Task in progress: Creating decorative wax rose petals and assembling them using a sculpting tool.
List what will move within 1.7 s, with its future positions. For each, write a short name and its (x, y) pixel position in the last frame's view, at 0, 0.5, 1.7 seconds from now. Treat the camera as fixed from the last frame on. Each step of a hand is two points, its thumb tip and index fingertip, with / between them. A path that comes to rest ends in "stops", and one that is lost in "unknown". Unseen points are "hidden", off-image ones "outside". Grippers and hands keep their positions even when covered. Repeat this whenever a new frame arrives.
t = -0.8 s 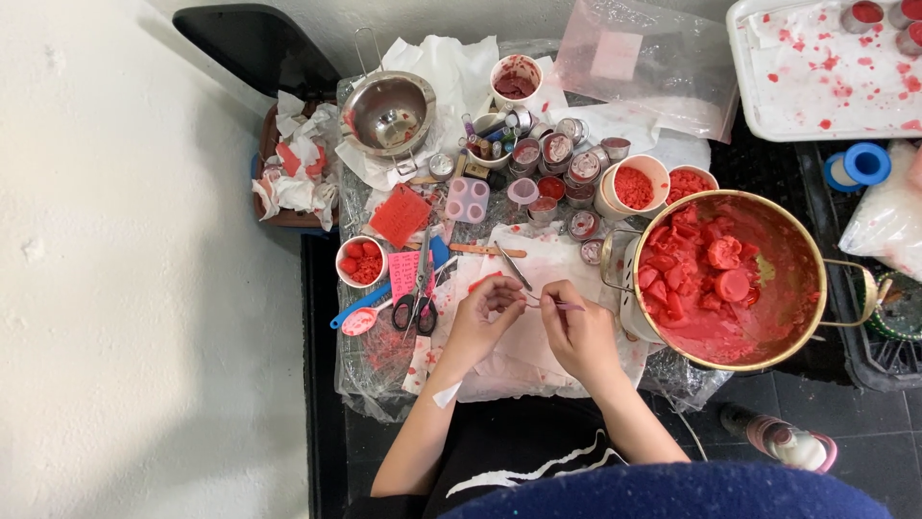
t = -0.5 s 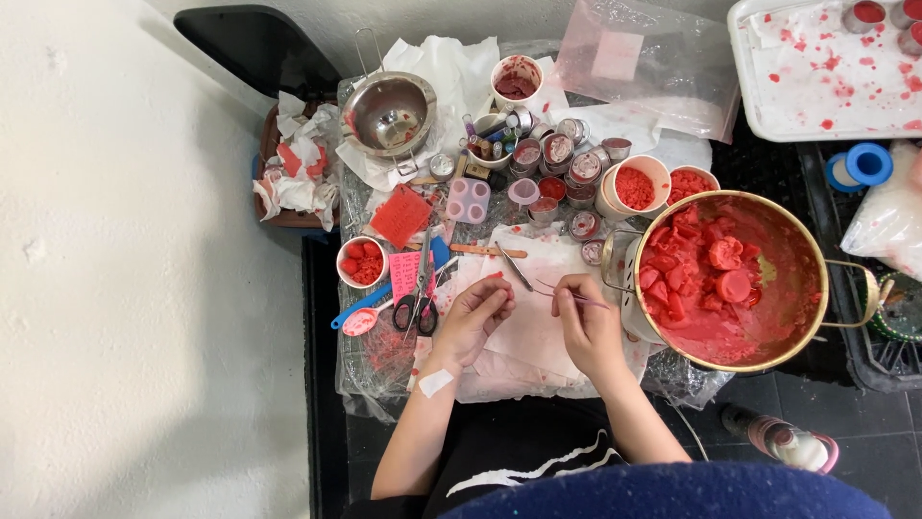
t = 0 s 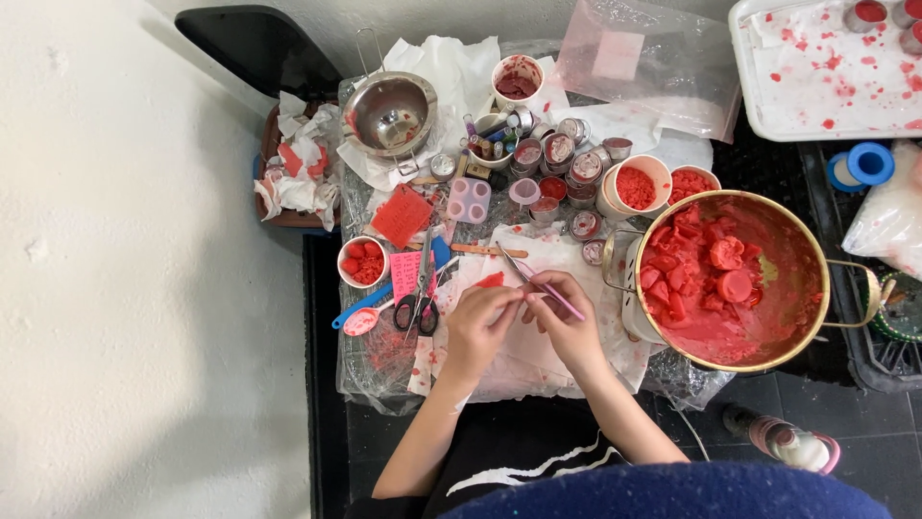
purple-handled sculpting tool: (555, 296) (556, 293) (517, 297)
left hand: (518, 301)/(516, 291) (516, 303)/(516, 290) (419, 276)/(394, 261)
right hand: (532, 299)/(536, 281) (535, 293)/(535, 283) (500, 305)/(506, 288)

